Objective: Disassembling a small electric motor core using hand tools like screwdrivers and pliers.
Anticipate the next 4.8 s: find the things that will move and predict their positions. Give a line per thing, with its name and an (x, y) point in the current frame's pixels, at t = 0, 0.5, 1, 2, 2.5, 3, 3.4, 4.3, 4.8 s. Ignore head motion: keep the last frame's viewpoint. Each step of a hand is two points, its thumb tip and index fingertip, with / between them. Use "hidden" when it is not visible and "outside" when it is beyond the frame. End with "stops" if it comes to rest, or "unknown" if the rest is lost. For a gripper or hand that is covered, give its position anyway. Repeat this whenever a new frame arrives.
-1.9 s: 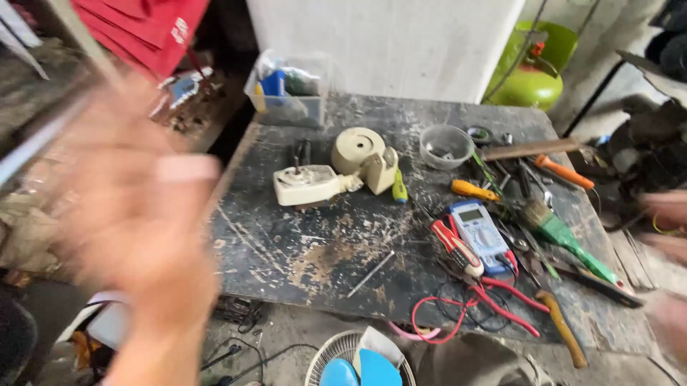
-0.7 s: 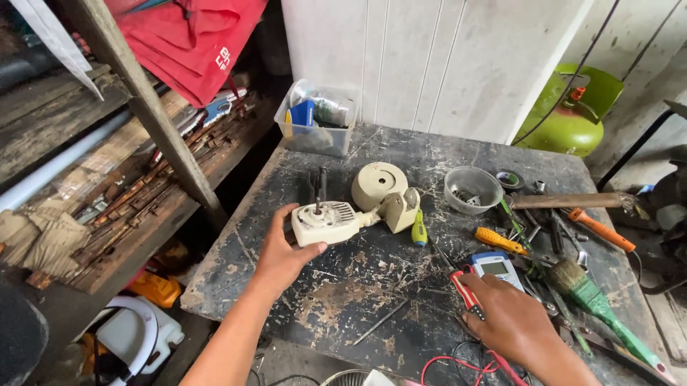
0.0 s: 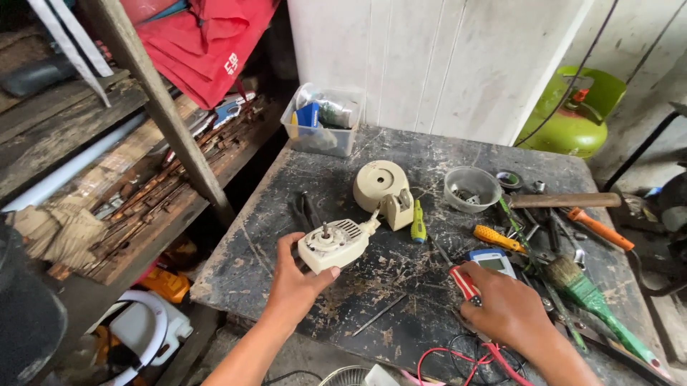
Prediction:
cream vented motor housing: (334, 246) (345, 252) (348, 266) (347, 267) (345, 268) (347, 268) stops
stars-and-stripes screwdriver: (467, 286) (470, 285) (483, 299) (504, 276) (466, 269) (439, 262) (435, 263) (409, 269) (405, 271)
left hand: (336, 273)/(307, 238) (347, 274)/(324, 243) (349, 291)/(331, 250) (343, 293)/(331, 252) (349, 299)/(333, 249) stops
right hand: (466, 304)/(463, 268) (480, 302)/(476, 265) (484, 312)/(479, 274) (500, 284)/(502, 263) (441, 284)/(452, 263) (433, 278)/(444, 259) (437, 272)/(453, 256) (425, 288)/(428, 259) (422, 291)/(423, 259)

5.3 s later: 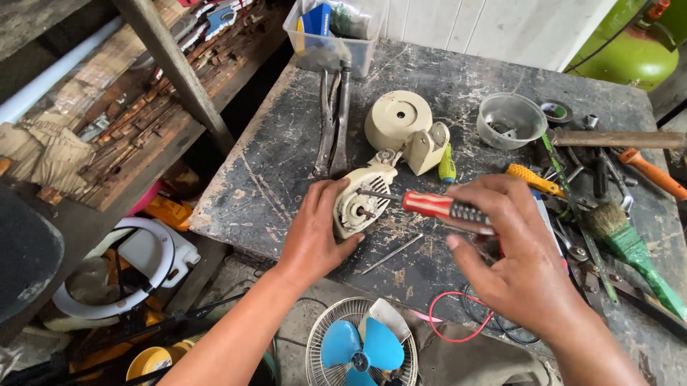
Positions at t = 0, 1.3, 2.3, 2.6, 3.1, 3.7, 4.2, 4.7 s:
stars-and-stripes screwdriver: (443, 208) (447, 212) (447, 213) (469, 214) (455, 229) (420, 264) (446, 243) (448, 245)
right hand: (450, 234)/(454, 195) (455, 231)/(461, 196) (449, 235)/(458, 203) (476, 227)/(487, 204) (465, 237)/(468, 218) (425, 295)/(427, 273) (454, 268)/(453, 230) (455, 268)/(452, 228)

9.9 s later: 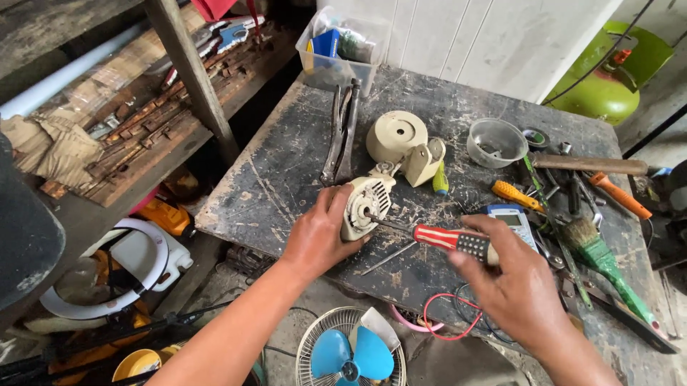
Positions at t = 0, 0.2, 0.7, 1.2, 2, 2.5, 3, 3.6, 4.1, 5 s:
cream vented motor housing: (366, 207) (367, 207) (367, 207) (366, 207) (366, 207) (366, 207) (366, 209) (366, 209) (371, 210) (422, 220)
stars-and-stripes screwdriver: (450, 239) (450, 239) (455, 237) (462, 228) (450, 218) (450, 210) (447, 208) (446, 207) (453, 205) (552, 232)
left hand: (365, 240)/(348, 189) (365, 241)/(349, 190) (364, 240)/(349, 189) (366, 239)/(352, 187) (365, 240)/(349, 190) (367, 240)/(349, 189) (367, 239)/(350, 190) (369, 242)/(351, 188) (376, 243)/(357, 188) (377, 257)/(433, 234)
right hand: (457, 259)/(460, 226) (456, 262)/(461, 224) (463, 254)/(463, 229) (471, 240)/(474, 221) (455, 229)/(458, 212) (453, 222)/(466, 198) (451, 219)/(461, 190) (451, 218)/(457, 194) (460, 217)/(467, 190) (567, 236)/(585, 209)

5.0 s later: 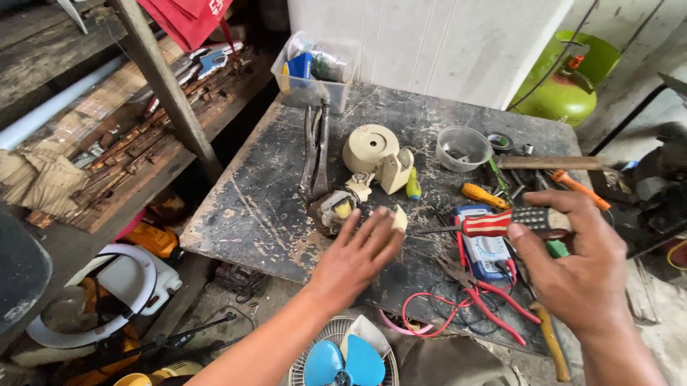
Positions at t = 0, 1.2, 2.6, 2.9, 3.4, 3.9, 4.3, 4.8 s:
cream vented motor housing: (395, 222) (406, 224) (388, 234) (392, 232) (389, 240) (396, 243) (381, 240) (381, 240)
stars-and-stripes screwdriver: (503, 223) (468, 257) (461, 259) stops
lime-green screwdriver handle: (413, 186) (413, 186) (413, 186) (413, 186) (430, 184) (482, 245) (474, 274) (464, 272)
left hand: (355, 261)/(404, 234) (359, 253)/(419, 240) (390, 264)/(381, 212) (391, 265)/(382, 207) (388, 270)/(380, 215) (381, 285)/(386, 222) (353, 276)/(344, 271) (294, 286)/(310, 268)
right hand: (516, 225)/(529, 200) (465, 269)/(474, 258) (496, 206)/(496, 195) (438, 222)/(438, 207) (443, 199)/(443, 187) (514, 259)/(511, 242) (505, 291)/(504, 273) (499, 287)/(496, 270)

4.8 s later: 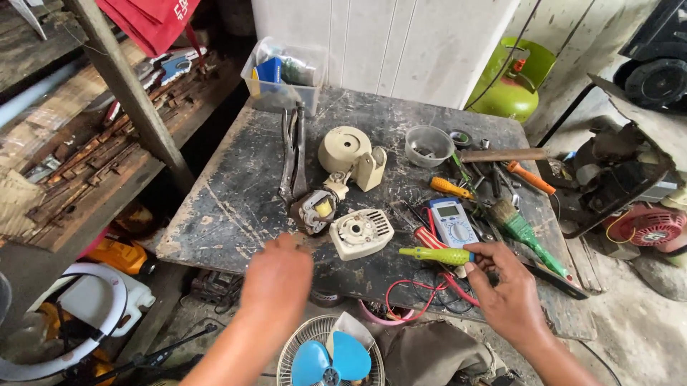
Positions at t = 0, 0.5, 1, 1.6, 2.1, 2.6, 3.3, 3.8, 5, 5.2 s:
cream vented motor housing: (361, 234) (361, 234) (361, 234) (361, 234) (361, 234) (375, 237) (383, 237) (384, 226) (233, 196) (235, 196)
lime-green screwdriver handle: (439, 255) (427, 262) (427, 264) (436, 273) (467, 259) (474, 265) (461, 270) (494, 254) (414, 256) (405, 256)
thin metal screwdriver shaft: (345, 267) (353, 268) (355, 269) (368, 280) (396, 257) (415, 251) (405, 255) (439, 227) (384, 223) (378, 222)
left hand: (280, 286)/(294, 267) (314, 276)/(323, 275) (317, 277)/(326, 278) (334, 287)/(339, 294) (372, 277)/(361, 250) (363, 259)/(352, 211) (364, 265)/(366, 219) (371, 261)/(357, 207) (239, 225)/(202, 191) (243, 226)/(207, 188)
right hand: (470, 268)/(466, 252) (463, 272)/(454, 255) (462, 277)/(456, 259) (469, 278)/(459, 264) (466, 275)/(471, 254) (472, 278)/(478, 261) (459, 282)/(468, 263) (486, 262)/(500, 248) (372, 248)/(380, 244) (406, 188)/(408, 186)

